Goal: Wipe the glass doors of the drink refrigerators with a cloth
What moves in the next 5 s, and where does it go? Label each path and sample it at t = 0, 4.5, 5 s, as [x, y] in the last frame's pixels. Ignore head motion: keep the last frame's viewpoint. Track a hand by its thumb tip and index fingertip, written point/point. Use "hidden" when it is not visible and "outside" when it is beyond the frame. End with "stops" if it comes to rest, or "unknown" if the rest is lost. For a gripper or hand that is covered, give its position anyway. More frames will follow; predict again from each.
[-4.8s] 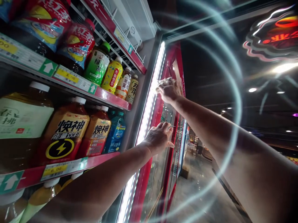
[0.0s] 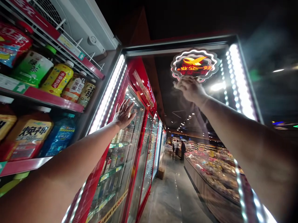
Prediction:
left hand: [136, 113]/[134, 103] [127, 107]/[124, 97] [132, 104]/[127, 93]

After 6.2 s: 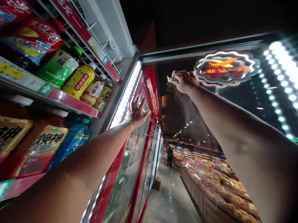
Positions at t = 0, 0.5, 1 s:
light-colored wiping cloth: [178, 78] [191, 83] [206, 89]
left hand: [151, 110]/[146, 97] [149, 111]/[144, 99] [137, 133]/[135, 121]

